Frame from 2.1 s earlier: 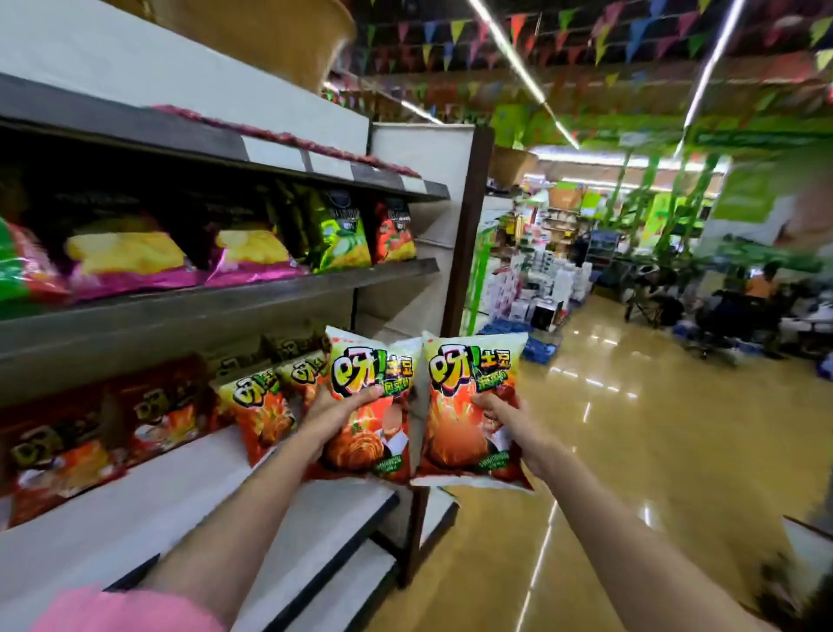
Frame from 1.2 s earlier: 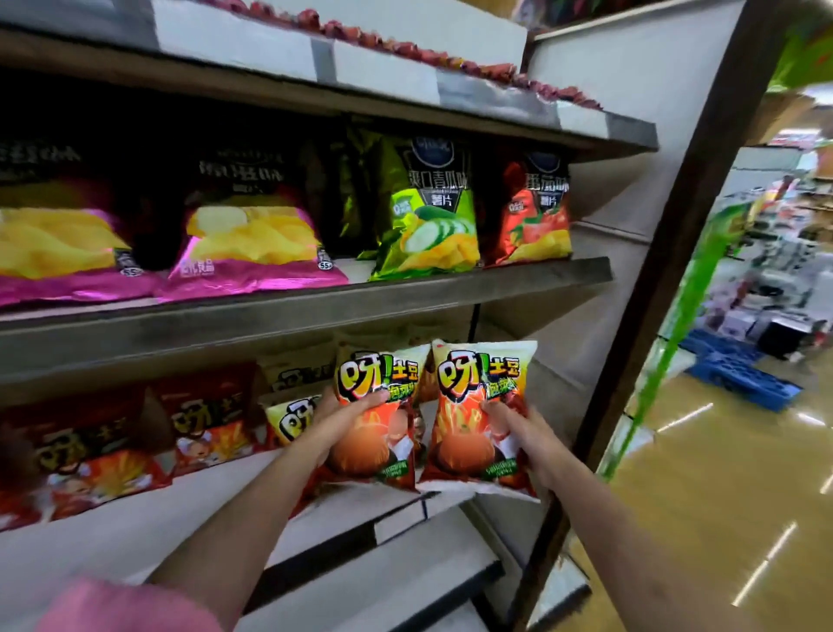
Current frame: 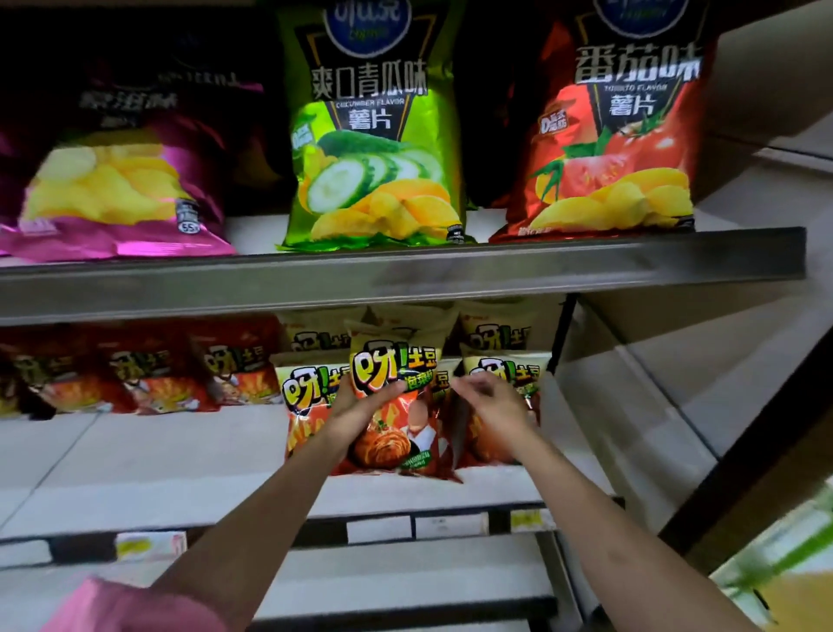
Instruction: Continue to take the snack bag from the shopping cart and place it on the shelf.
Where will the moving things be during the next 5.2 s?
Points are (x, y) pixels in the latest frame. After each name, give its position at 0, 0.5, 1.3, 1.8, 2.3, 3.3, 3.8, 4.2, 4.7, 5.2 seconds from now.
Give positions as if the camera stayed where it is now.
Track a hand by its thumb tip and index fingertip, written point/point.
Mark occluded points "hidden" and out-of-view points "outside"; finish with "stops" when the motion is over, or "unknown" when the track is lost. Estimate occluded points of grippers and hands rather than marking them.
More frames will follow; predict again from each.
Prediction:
cream and orange potato snack bag: (397, 399) (309, 434) (247, 482) (151, 539) hidden hidden hidden hidden hidden hidden
left hand: (405, 385)/(350, 371) (326, 430)/(277, 426) (234, 443)/(217, 433) outside unknown
right hand: (447, 379)/(457, 380) (317, 448)/(344, 414) (272, 429)/(322, 384) outside unknown

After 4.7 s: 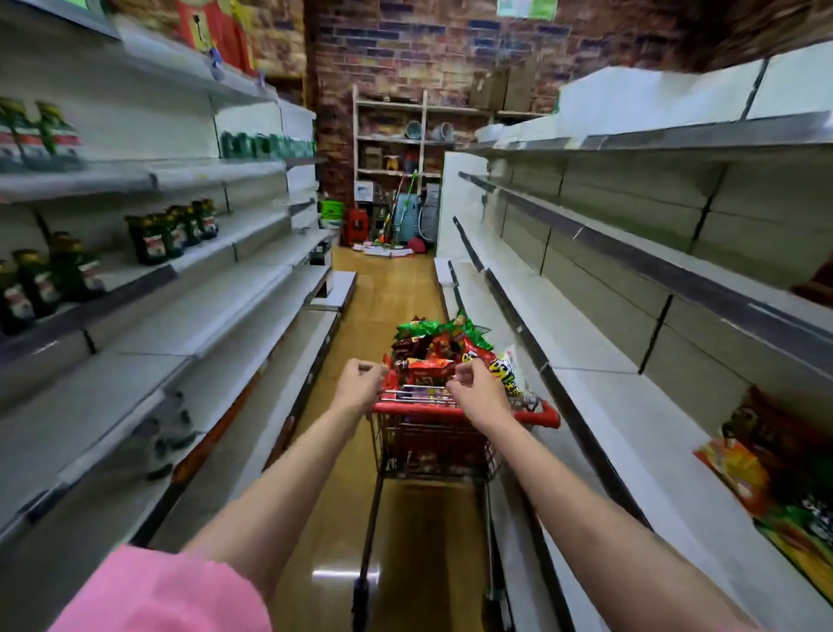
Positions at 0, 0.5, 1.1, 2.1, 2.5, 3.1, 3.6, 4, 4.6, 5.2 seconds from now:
red potato stick snack bag: (427, 371) (427, 371) (437, 365) (442, 325) (456, 327) (454, 341) (463, 331) (461, 295) (488, 299) (479, 287)
cream and orange potato snack bag: (506, 377) (506, 377) (506, 377) (506, 377) (506, 377) (490, 366) (494, 347) (492, 290) (530, 300) (522, 294)
left hand: (384, 368)/(380, 372) (420, 349)/(415, 353) (428, 355)/(420, 348) (428, 280)/(426, 302) (457, 307)/(449, 316) (455, 326)/(452, 331) (445, 301)/(455, 321) (450, 282)/(455, 290) (465, 277)/(483, 296) (472, 265)/(474, 273)
right hand: (448, 380)/(454, 371) (480, 357)/(483, 352) (457, 349)/(458, 349) (440, 315)/(451, 317) (488, 325)/(496, 330) (492, 353)/(500, 353) (502, 324)/(495, 327) (483, 302)/(511, 307) (505, 314)/(547, 313) (509, 303)/(536, 299)

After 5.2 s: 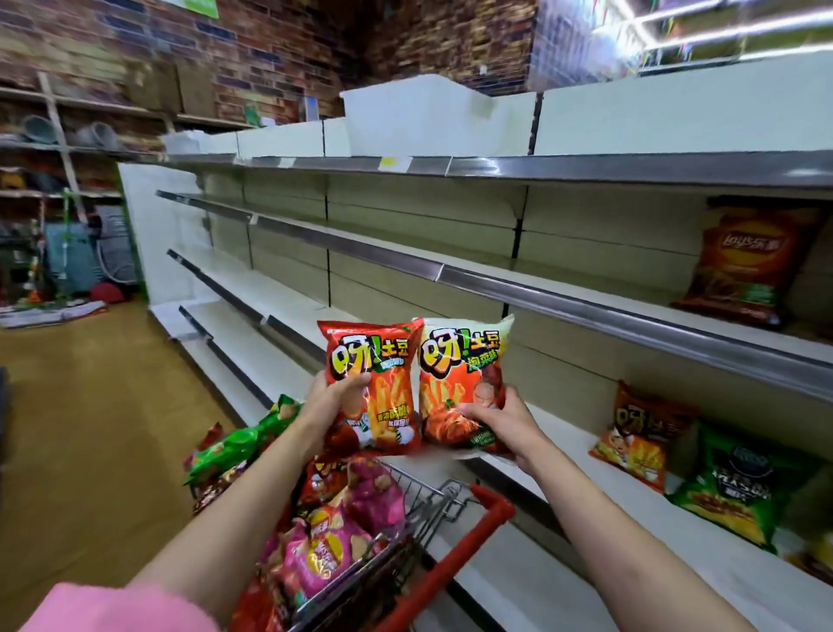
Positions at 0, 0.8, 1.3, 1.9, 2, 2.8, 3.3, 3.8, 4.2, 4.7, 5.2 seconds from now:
red potato stick snack bag: (371, 387) (492, 419) (655, 500) outside outside hidden hidden hidden hidden hidden hidden
cream and orange potato snack bag: (462, 387) (559, 445) (829, 618) hidden hidden hidden hidden hidden hidden hidden hidden
left hand: (378, 370)/(361, 370) (480, 399)/(465, 397) (688, 501)/(648, 470) outside outside unknown
right hand: (454, 408)/(479, 387) (545, 459)/(588, 442) (787, 628)/outside unknown

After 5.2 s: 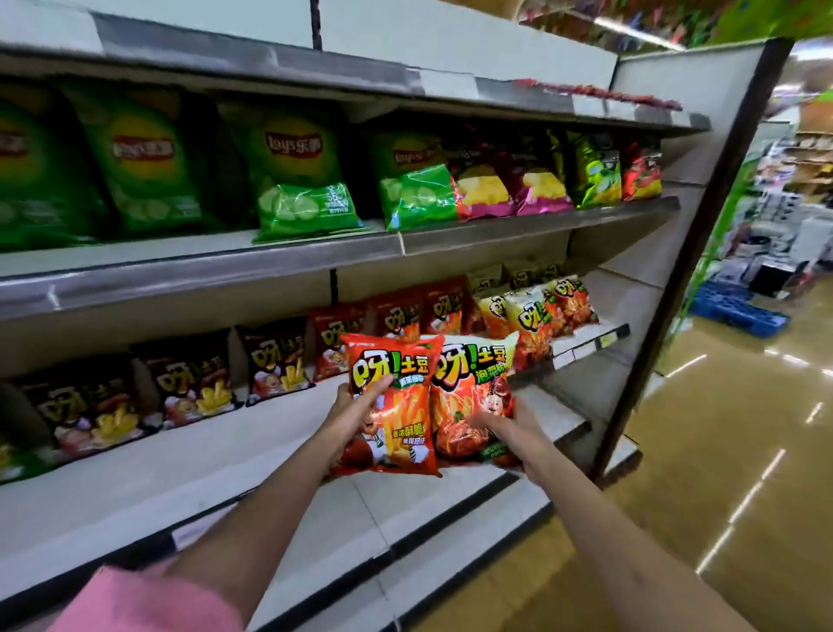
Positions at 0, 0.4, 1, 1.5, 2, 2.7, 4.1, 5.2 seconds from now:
red potato stick snack bag: (391, 404) (355, 374) (350, 384) (353, 374) stops
cream and orange potato snack bag: (472, 400) (451, 363) (424, 342) (450, 316) (562, 294) (592, 289) (582, 305) hidden
left hand: (395, 372)/(368, 378) (362, 341)/(339, 349) (360, 363)/(345, 362) (387, 326)/(353, 331) (579, 286)/(532, 290) (609, 289)/(566, 285) (577, 300)/(549, 312) (598, 470)/(603, 466)
right hand: (464, 419)/(482, 397) (449, 374)/(464, 364) (425, 348)/(432, 343) (453, 324)/(453, 318) (577, 293)/(561, 288) (602, 301)/(602, 287) (603, 308)/(592, 300) (577, 395)/(579, 399)

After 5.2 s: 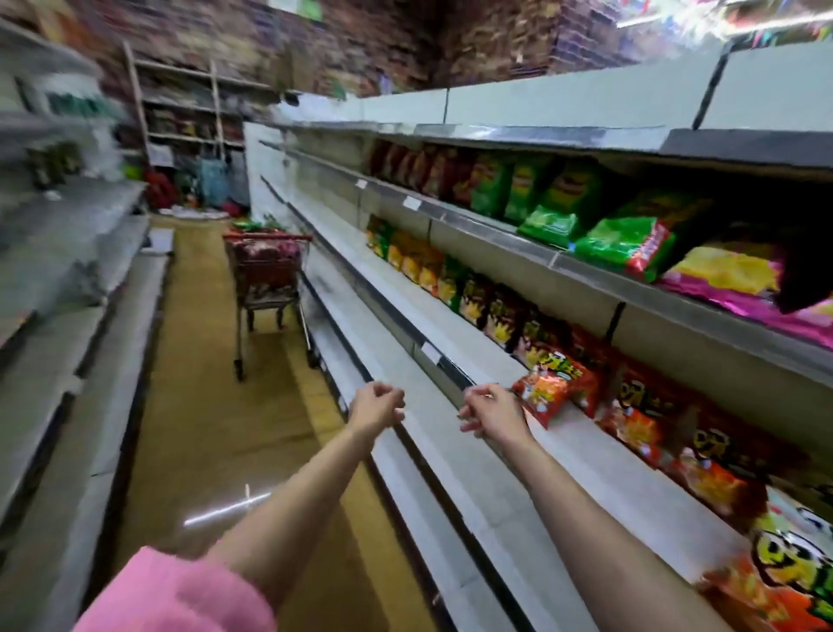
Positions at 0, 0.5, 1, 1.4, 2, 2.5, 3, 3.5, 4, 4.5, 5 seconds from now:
red potato stick snack bag: hidden hidden hidden hidden hidden hidden (238, 233) (238, 233) (238, 233) (240, 225) (259, 216)
left hand: (399, 394)/(402, 399) (278, 314)/(280, 314) (246, 306)/(250, 304) (273, 239)/(253, 241) (260, 222)/(264, 228) (235, 214)/(239, 215) (236, 207)/(240, 206) (243, 214)/(248, 213) (240, 225)/(224, 232) (243, 215)/(241, 215) (256, 207)/(240, 204)
right hand: (468, 396)/(463, 397) (312, 310)/(317, 298) (283, 295)/(286, 292) (289, 234)/(290, 232) (288, 221)/(288, 225) (261, 214)/(258, 217) (260, 209)/(258, 210) (261, 214)/(259, 216) (242, 216)/(246, 220) (243, 228)/(247, 222) (254, 211)/(266, 220)

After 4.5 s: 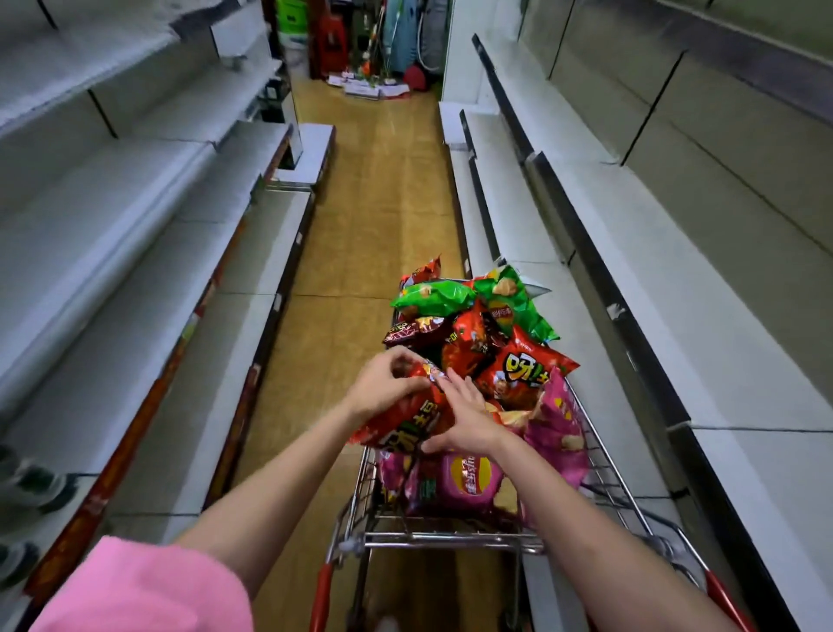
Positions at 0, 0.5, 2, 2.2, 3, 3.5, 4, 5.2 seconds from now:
red potato stick snack bag: (407, 414) (490, 384) (527, 366) (512, 376) (521, 365) (792, 578) outside hidden
pink Lay's chip bag: (556, 437) (556, 437) (566, 405) (565, 389) (618, 389) outside outside hidden
left hand: (427, 379)/(422, 363) (488, 344)/(425, 302) (542, 370)/(519, 360) (505, 380)/(508, 371) (497, 386)/(540, 368) outside/(763, 537) outside unknown
right hand: (418, 444)/(436, 371) (476, 378)/(505, 366) (616, 348)/(607, 346) (613, 340)/(601, 334) (588, 388)/(610, 377) outside unknown

